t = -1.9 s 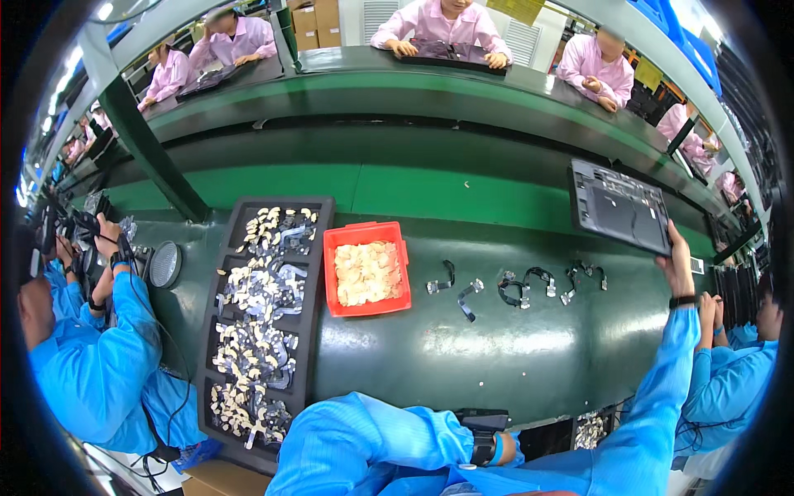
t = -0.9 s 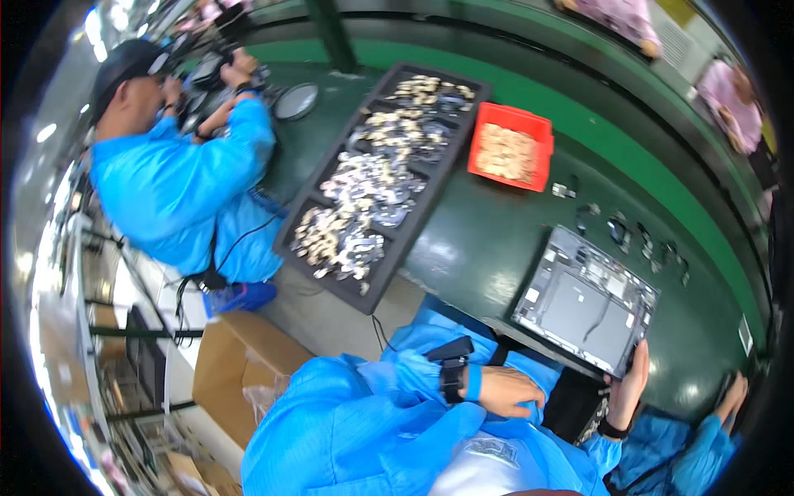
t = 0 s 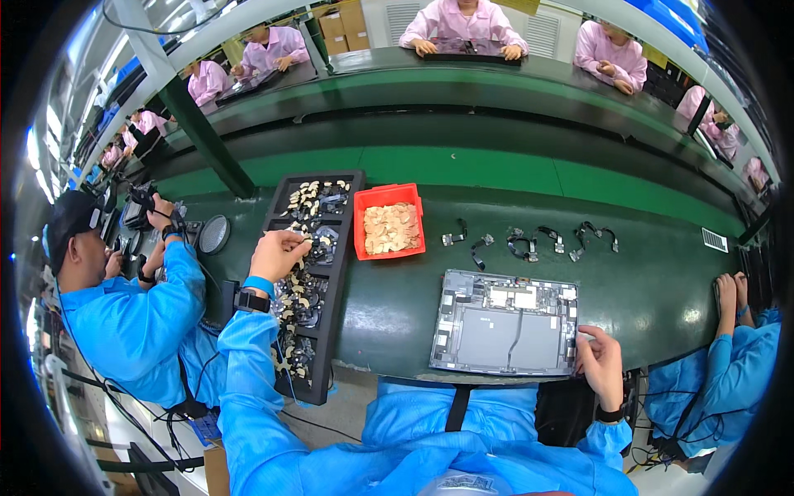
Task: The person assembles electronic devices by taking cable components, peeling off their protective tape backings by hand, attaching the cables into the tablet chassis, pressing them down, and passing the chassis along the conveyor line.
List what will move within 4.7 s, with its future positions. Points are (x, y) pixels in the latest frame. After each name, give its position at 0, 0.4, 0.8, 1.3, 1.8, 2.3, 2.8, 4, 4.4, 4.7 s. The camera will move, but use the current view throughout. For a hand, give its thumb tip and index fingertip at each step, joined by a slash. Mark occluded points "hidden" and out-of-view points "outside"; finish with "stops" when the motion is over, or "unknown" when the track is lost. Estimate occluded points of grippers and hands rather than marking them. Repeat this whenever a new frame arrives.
black flex cable: (305, 238) (298, 235) (314, 225) (471, 245) (486, 251) (494, 263) (495, 267) (479, 237) (483, 241) (476, 261)
black flex cable: hidden hidden hidden (422, 331) (422, 331) (422, 331) (380, 298) hidden hidden hidden
left hand: (309, 245)/(300, 241) (296, 233)/(296, 239) (310, 212)/(311, 227) (464, 258)/(460, 248) (468, 274)/(467, 233) (402, 318)/(402, 304) (358, 287)/(358, 282) (475, 244)/(474, 227) (474, 246)/(473, 239) (448, 255)/(444, 254)
right hand: (579, 339)/(576, 332) (594, 316)/(585, 315) (569, 303)/(555, 304) (495, 245)/(477, 246) (501, 249)/(492, 247) (502, 261)/(505, 261) (499, 262)/(490, 254) (490, 246)/(476, 237) (491, 254)/(478, 242) (489, 266)/(475, 255)

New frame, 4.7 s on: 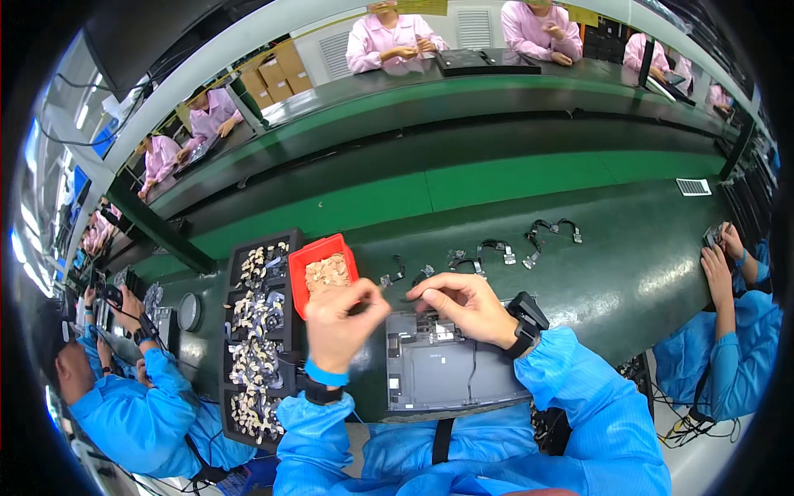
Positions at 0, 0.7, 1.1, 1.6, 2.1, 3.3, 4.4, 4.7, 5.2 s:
open tablet chassis: (453, 362) (453, 362) (453, 362) (453, 362) (453, 362) (465, 352) (481, 375) stops
black flex cable: (409, 299) (411, 281) (403, 279) (395, 297) (412, 287) (553, 299) (537, 332) stops
left hand: (378, 299)/(372, 299) (403, 286)/(405, 269) (390, 281)/(390, 267) (383, 299)/(386, 291) (335, 265)/(325, 245) (396, 375)/(381, 356) (479, 333)/(505, 330) stops
right hand: (423, 301)/(408, 292) (415, 295)/(405, 295) (417, 291)/(406, 290) (413, 308)/(395, 300) (426, 299)/(411, 284) (547, 287)/(539, 277) (527, 324)/(528, 324) (523, 329)/(524, 329) (522, 329)/(524, 331)

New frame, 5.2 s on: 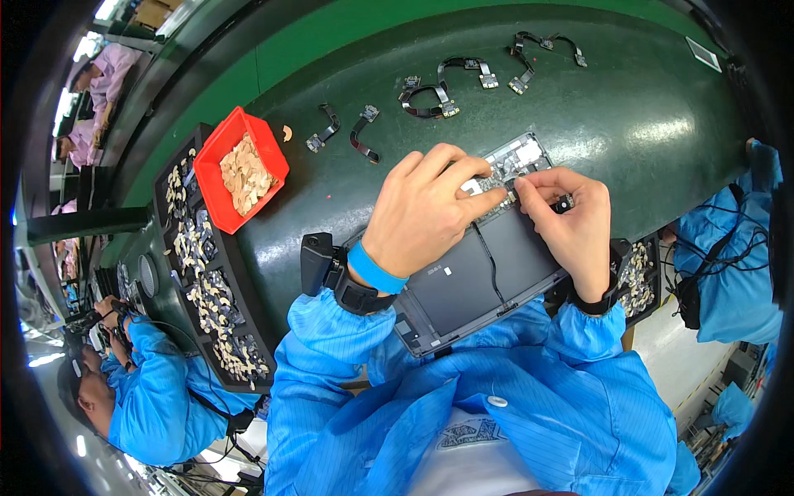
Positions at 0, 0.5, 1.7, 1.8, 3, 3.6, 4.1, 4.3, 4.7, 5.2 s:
open tablet chassis: (475, 252) (475, 252) (475, 252) (475, 252) (475, 252) (475, 252) (465, 223) (461, 241) (490, 24) outside
black flex cable: (540, 195) (541, 196) (549, 175) (555, 180) (542, 190) (548, 188) (534, 179) hidden hidden hidden
left hand: (458, 201)/(500, 191) (461, 201)/(503, 191) (536, 203)/(531, 186) (541, 211)/(539, 190) (545, 218)/(553, 203) (554, 223)/(555, 201) (541, 282)/(544, 205) (551, 289)/(556, 211) (546, 417)/(575, 339) (170, 291)/(157, 299)
right hand: (523, 185)/(525, 186) (525, 188)/(525, 187) (559, 153)/(552, 141) (552, 153)/(543, 144) (587, 166)/(575, 156) (575, 179)/(564, 166) (561, 185)/(565, 181) (573, 191)/(570, 176) (630, 0)/outside outside

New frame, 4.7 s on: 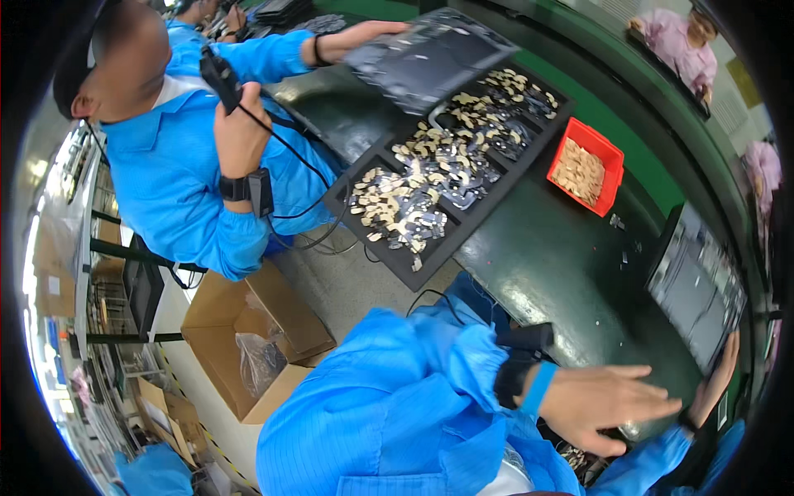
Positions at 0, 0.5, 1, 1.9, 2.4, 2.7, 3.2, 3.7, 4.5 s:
open tablet chassis: (697, 285) (671, 175) (660, 150) stops
open tablet chassis: (431, 58) (431, 58) (475, 64) (599, 354) (607, 344) stops
black flex cable: hidden hidden hidden hidden (483, 128) (515, 169) (593, 306) (611, 336) (584, 337)
left hand: (611, 452)/(675, 401) (421, 103)/(384, 83) (415, 36)/(418, 52) (542, 229)/(540, 213) (485, 132)/(485, 116) (527, 123)/(516, 111) (557, 328)/(572, 317) (583, 364)/(601, 346) (588, 311)/(587, 317)
right hand: (733, 337)/(734, 323) (708, 190)/(707, 189) (702, 314)/(690, 301) (604, 416)/(594, 399) (585, 398)/(550, 412) (580, 397)/(558, 409) (580, 350)/(565, 318) (605, 354)/(609, 333) (588, 347)/(581, 329)

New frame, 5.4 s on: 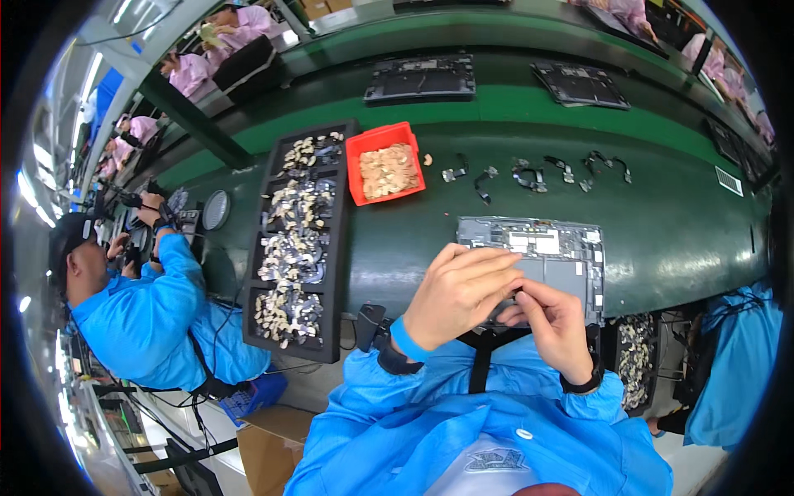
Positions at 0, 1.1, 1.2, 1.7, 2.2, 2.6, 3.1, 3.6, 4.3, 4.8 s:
black flex cable: (516, 290) (575, 264) (575, 292) (578, 280) (567, 274) (565, 274) (564, 274) (567, 275) (576, 279) (578, 274)
left hand: (507, 288)/(517, 271) (523, 257)/(520, 217) (512, 254)/(510, 212) (539, 276)/(565, 257) (535, 280)/(549, 271) (537, 278)/(547, 271) (536, 278)/(549, 270) (538, 279)/(552, 270) (575, 294)/(581, 287) (580, 289)/(587, 280)
right hand: (521, 297)/(504, 283) (575, 263)/(563, 241) (579, 285)/(566, 255) (582, 285)/(579, 280) (570, 268)/(569, 273) (568, 270)/(568, 276) (568, 271)/(566, 276) (577, 268)/(574, 270) (624, 271)/(616, 263) (610, 274)/(601, 270)

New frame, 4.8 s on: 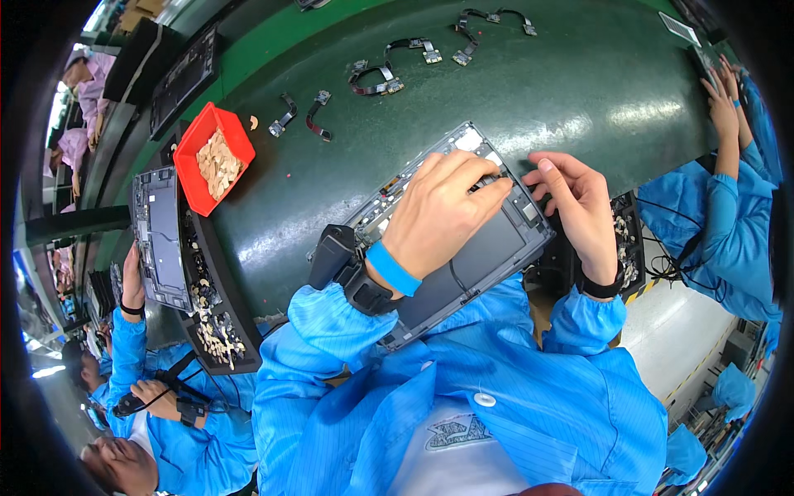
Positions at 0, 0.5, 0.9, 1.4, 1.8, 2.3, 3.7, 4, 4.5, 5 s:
open tablet chassis: (449, 239) (449, 239) (435, 237) (438, 226) (507, 131) (293, 156) (244, 20) (206, 68) stops
open tablet chassis: outside outside outside outside outside outside (543, 140) (459, 186) (458, 162) (456, 166)
left hand: (497, 201)/(504, 186) (497, 205)/(503, 192) (518, 221)/(503, 187) (511, 284)/(505, 206) (453, 289)/(409, 197) (224, 271)/(214, 229) (219, 59)/(211, 55) (120, 85)/(118, 85) (218, 307)/(210, 301) (222, 282)/(216, 290)
right hand: (541, 165)/(528, 159) (526, 180)/(518, 181) (519, 180)/(515, 179) (522, 180)/(527, 180) (610, 98)/(601, 99) outside (643, 149)/(635, 115) (548, 183)/(546, 150) (546, 152)/(549, 122) (554, 165)/(561, 134)

